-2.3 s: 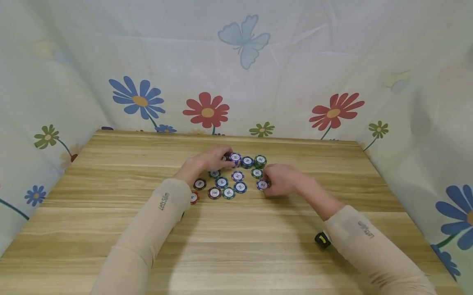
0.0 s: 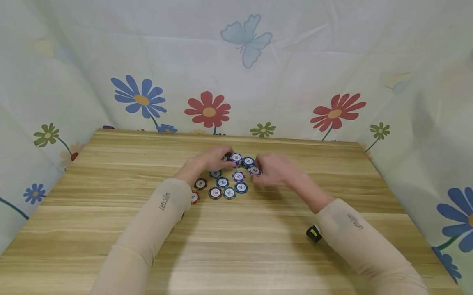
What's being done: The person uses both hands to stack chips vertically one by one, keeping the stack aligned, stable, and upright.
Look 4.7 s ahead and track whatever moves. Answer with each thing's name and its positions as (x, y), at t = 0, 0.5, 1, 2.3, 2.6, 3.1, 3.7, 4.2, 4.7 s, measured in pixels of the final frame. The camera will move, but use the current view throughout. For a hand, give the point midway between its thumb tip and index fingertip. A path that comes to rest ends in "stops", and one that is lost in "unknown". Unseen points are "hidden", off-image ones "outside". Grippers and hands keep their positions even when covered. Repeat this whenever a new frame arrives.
purple poker chip: (254, 170) (248, 162) (242, 160) (237, 156) stops
right hand: (259, 172) (252, 164) (246, 162) (244, 158) (243, 158) (243, 158) (259, 164) (266, 174) (270, 175)

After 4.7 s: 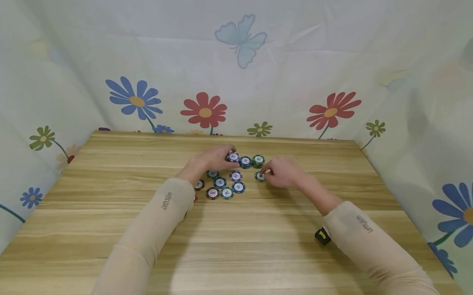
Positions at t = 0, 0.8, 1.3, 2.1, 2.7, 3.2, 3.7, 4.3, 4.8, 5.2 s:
green poker chip: (260, 176) (265, 177) (264, 178) (267, 179) (266, 179) (266, 179) (267, 166) (261, 160) stops
left hand: (241, 158) (249, 158) (254, 160) (261, 160) stops
right hand: (267, 175) (269, 177) (269, 178) (272, 181) (270, 180) (271, 181) (270, 167) (265, 162) stops

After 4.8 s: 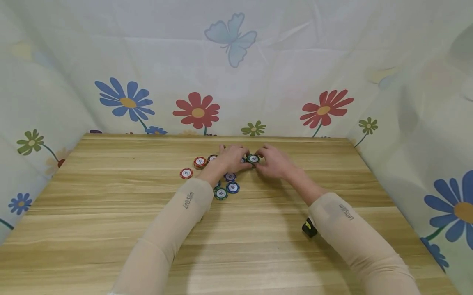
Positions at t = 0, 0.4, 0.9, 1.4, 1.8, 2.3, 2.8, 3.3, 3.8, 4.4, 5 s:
blue poker chip: (233, 188) (233, 188) (233, 188) (233, 188) (233, 188) (233, 188) (233, 188) (235, 188) (236, 192) (237, 188) (232, 162)
left hand: (254, 160) (254, 160) (254, 160) (249, 156) (240, 156) (236, 159) (239, 176) (239, 189) (240, 192) (238, 188) (237, 164)
right hand: (259, 160) (259, 160) (258, 160) (257, 159) (256, 160) (254, 157) (250, 158) (248, 160) stops

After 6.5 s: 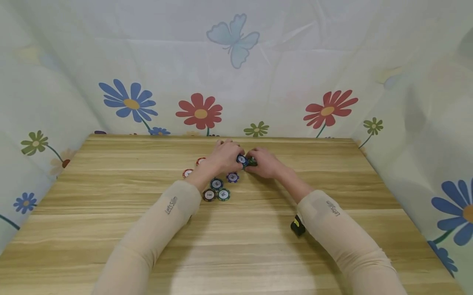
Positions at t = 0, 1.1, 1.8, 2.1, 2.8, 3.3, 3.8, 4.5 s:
purple poker chip: (233, 177) (233, 177) (233, 177) (233, 177) (233, 181) (231, 181) (232, 182) (227, 163)
left hand: (246, 160) (244, 164) (244, 159) (241, 166) (236, 183) (234, 183) (233, 184) (230, 165)

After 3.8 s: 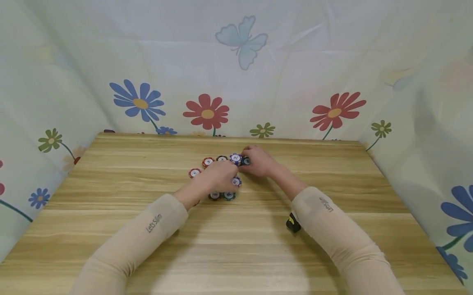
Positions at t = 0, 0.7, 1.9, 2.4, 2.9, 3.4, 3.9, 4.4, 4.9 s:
purple poker chip: (236, 182) (232, 163) (234, 157) stops
left hand: (238, 184) (235, 165) (239, 157) (238, 159) (238, 159) (233, 162) (234, 187) (232, 194) (229, 193)
right hand: (244, 162) (242, 163) (242, 163) (242, 163) (242, 163) (242, 162) (250, 162) (259, 160) (264, 162)

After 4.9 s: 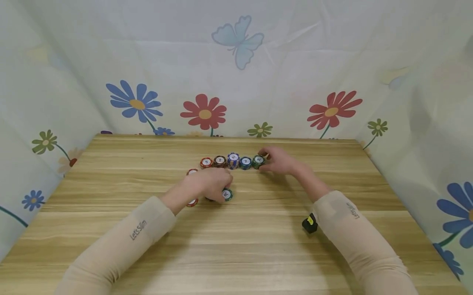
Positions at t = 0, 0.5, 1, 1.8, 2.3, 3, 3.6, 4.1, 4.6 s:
green poker chip: (227, 194) (232, 190) (233, 191) (243, 165) (248, 161) (251, 160) (256, 159) stops
left hand: (227, 193) (234, 191) (233, 191) (246, 166) (251, 163) (254, 162) (257, 161) stops

